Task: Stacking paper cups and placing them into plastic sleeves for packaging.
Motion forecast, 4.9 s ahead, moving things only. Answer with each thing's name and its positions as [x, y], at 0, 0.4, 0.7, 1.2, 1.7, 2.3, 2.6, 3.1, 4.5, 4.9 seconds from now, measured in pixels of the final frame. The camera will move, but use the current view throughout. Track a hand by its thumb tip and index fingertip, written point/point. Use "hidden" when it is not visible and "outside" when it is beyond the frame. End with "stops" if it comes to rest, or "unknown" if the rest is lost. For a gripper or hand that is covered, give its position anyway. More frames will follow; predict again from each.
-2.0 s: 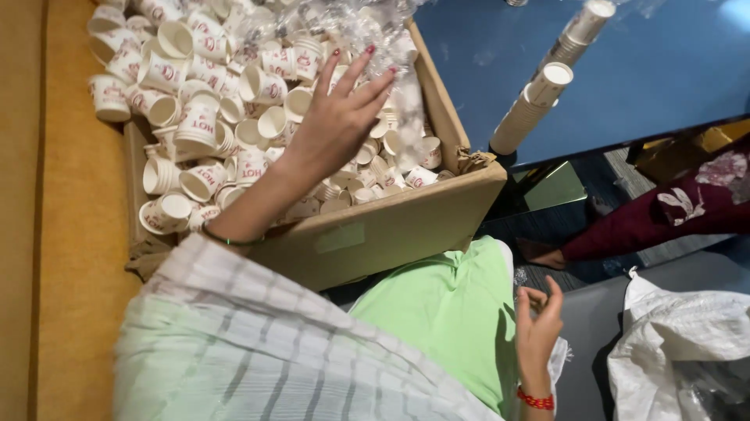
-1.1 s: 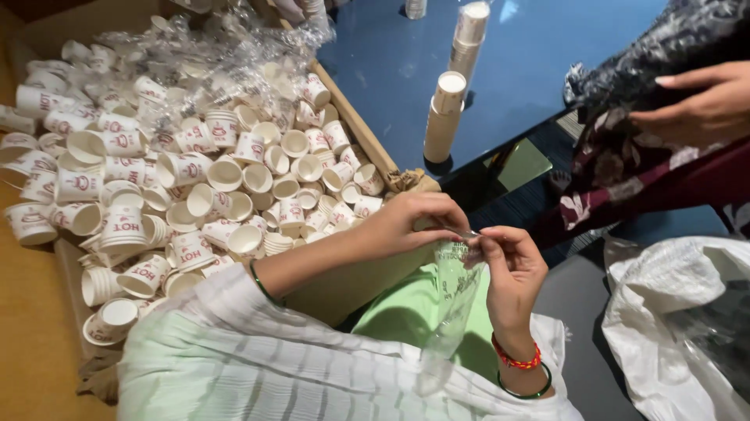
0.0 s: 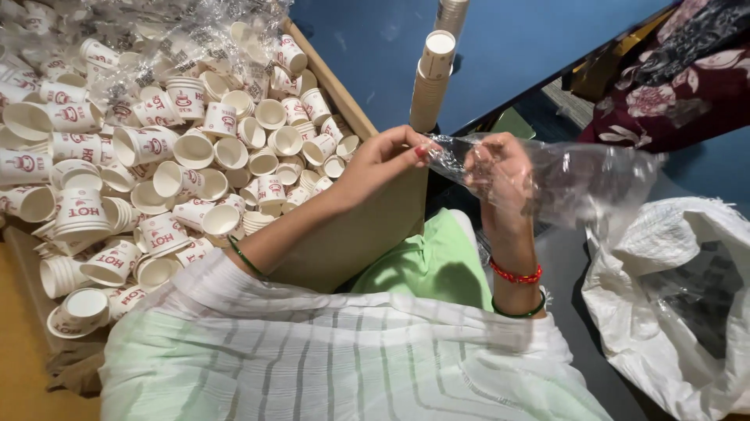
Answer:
tall stack of paper cups: [430, 84] [430, 84] [430, 84] [430, 84] [452, 132] [443, 235] [430, 260] [442, 250] [490, 215] [462, 221]
clear printed plastic sleeve: [551, 178] outside [455, 20] [442, 63] [448, 144] [434, 240] [421, 260] [432, 253] [482, 218] [453, 223]
left hand: [426, 157]/[430, 158] [420, 27]/[419, 37] [411, 76]/[406, 71] [411, 109]/[417, 104] [436, 71]/[431, 68] [445, 143]/[442, 139] [449, 174]/[441, 168] [458, 225]/[462, 215] [470, 208]/[456, 153] [456, 193]/[460, 167]
right hand: [482, 149]/[481, 146] [480, 27]/[477, 32] [459, 67]/[461, 74] [445, 97]/[448, 103] [468, 99]/[471, 99] [481, 186]/[449, 166] [484, 228]/[451, 209] [467, 227]/[475, 218] [498, 218]/[500, 213] [516, 200]/[522, 200]

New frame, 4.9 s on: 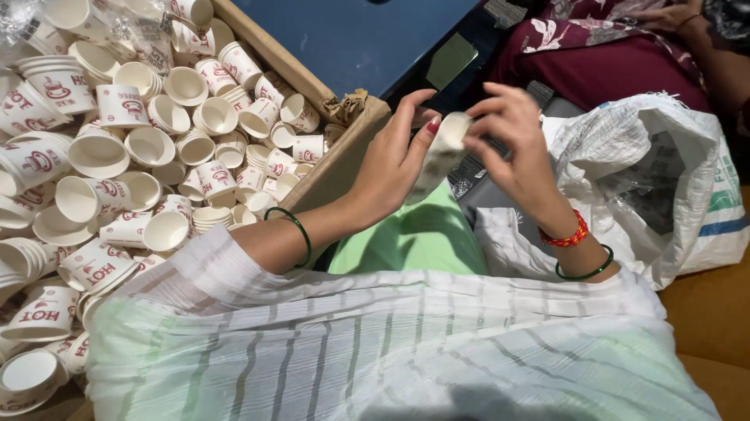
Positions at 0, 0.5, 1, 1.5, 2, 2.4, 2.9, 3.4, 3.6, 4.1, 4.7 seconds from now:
tall stack of paper cups: [437, 158] [451, 146] [431, 179] [448, 166] [440, 168] [444, 153] [460, 147] [458, 148] [456, 150] [470, 202] [550, 210]
clear printed plastic sleeve: [437, 158] [448, 148] [432, 177] [446, 168] [437, 170] [443, 155] [471, 143] [459, 148] [457, 150] [472, 201] [551, 210]
left hand: [435, 123]/[430, 95] [475, 200]/[454, 101] [472, 181]/[455, 132] [473, 191]/[458, 88] [451, 200]/[449, 108] [461, 207]/[455, 108] [473, 175]/[459, 107] [468, 180]/[453, 95] [464, 179]/[451, 97] [464, 148]/[480, 125] [476, 146]/[480, 155]
right hand: [495, 117]/[501, 115] [499, 145]/[499, 142] [493, 152]/[503, 150] [507, 139]/[516, 120] [478, 186]/[479, 170] [489, 139]/[483, 131] [521, 105]/[535, 104] [476, 154]/[486, 134] [473, 155]/[483, 140] [511, 155]/[507, 146] [500, 145]/[487, 129]

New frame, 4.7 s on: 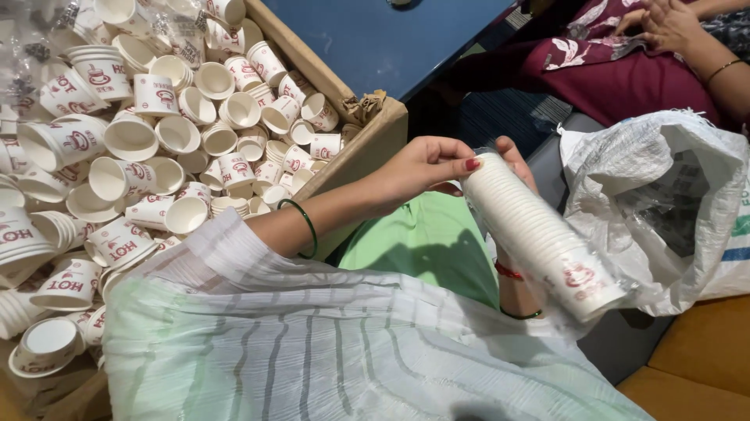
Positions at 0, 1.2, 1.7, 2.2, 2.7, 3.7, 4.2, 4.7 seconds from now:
tall stack of paper cups: [539, 234] outside outside stops
clear printed plastic sleeve: [539, 234] outside outside stops
left hand: [474, 163]/[479, 172] [433, 123]/[442, 144] [432, 246]/[431, 233] [435, 186]/[424, 147] [425, 163]/[414, 89] [413, 292]/[457, 247] [372, 273]/[366, 267] [78, 143]/[79, 154]
right hand: [500, 163]/[489, 147] outside outside unknown

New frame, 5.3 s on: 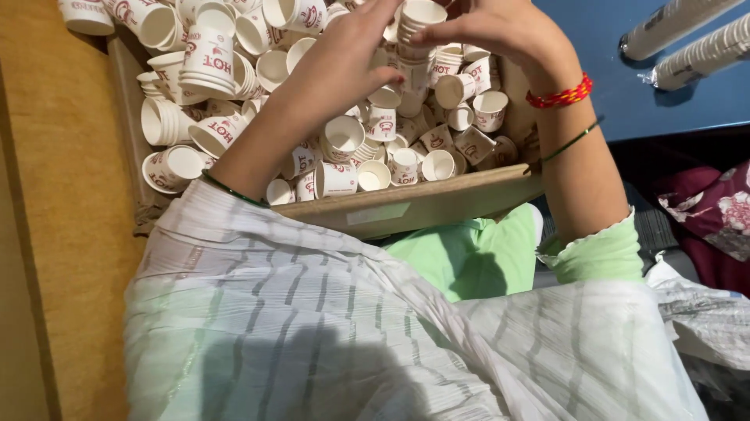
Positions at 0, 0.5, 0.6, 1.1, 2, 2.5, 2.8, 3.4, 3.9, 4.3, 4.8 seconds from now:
stack of paper cups: [415, 49] [398, 40] [402, 77] [392, 89] [414, 129] [410, 166] [411, 163] [412, 161] [414, 162] [417, 159] [438, 73]
small white paper cup: hidden hidden hidden hidden hidden outside [401, 4] hidden hidden hidden hidden
short stack of paper cups: hidden hidden hidden hidden hidden hidden hidden hidden hidden [383, 41] outside
left hand: [398, 70]/outside [410, 71]/outside [414, 99]/[418, 33] [392, 122]/[417, 43] [394, 158]/[463, 81] [389, 187]/[449, 147] [392, 189]/[448, 145] [396, 188]/[448, 143] [397, 191]/[444, 143] [399, 188]/[448, 139] [436, 112]/[444, 28]
right hand: [422, 50]/[437, 23] [438, 14]/[444, 5] [440, 32]/[437, 13] outside/[452, 1] [438, 22]/[454, 2] outside [431, 1]/outside [434, 58]/[419, 47] [414, 44]/[411, 35] [394, 70]/[378, 32] outside

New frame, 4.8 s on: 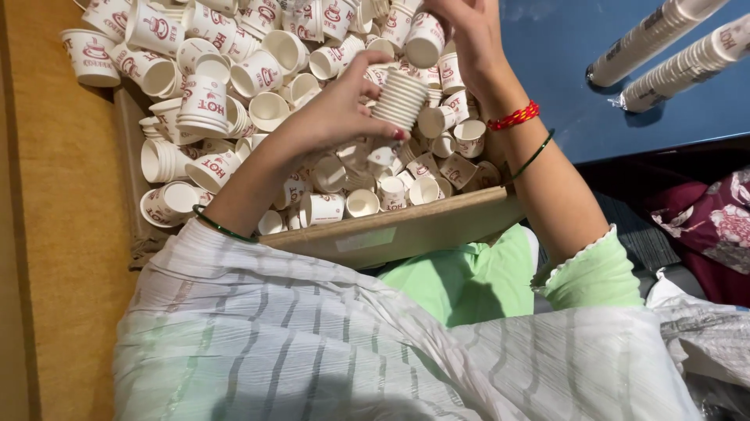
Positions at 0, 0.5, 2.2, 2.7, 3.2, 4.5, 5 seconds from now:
stack of paper cups: [395, 108] [388, 80] [380, 43] [372, 83] hidden [345, 63] [347, 93]
short stack of paper cups: [424, 37] [407, 41] hidden hidden hidden hidden hidden
left hand: [397, 141]/[397, 70] [386, 116]/[377, 23] [304, 57]/[289, 55] [371, 116]/[385, 35] unknown
right hand: outside [432, 2]/[415, 25] [389, 48]/[387, 40] [391, 62]/[392, 46] [384, 80]/[378, 64] [425, 39]/[432, 43] [386, 64]/[377, 38]

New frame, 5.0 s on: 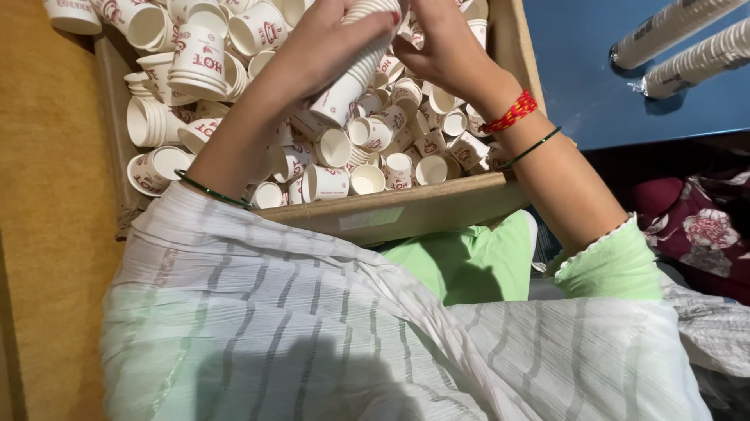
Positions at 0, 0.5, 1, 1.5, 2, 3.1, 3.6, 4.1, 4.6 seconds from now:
stack of paper cups: [357, 61] [574, 30] [615, 87] [611, 67] [611, 67] [611, 67] [611, 67] hidden hidden
clear printed plastic sleeve: hidden hidden hidden hidden hidden [488, 253] [512, 376] [523, 362] [545, 325]
left hand: [389, 31]/[377, 7] outside outside outside outside [504, 226]/[482, 235] [530, 323]/[514, 324] [532, 316]/[513, 316] [543, 356]/[515, 341]
right hand: [400, 32]/[392, 2] [541, 31]/[544, 10] [555, 106]/[583, 96] [538, 185]/[575, 166] [507, 257]/[513, 246] [620, 295]/[609, 286] [595, 350]/[575, 341] [574, 367]/[597, 370] [529, 315]/[550, 314]

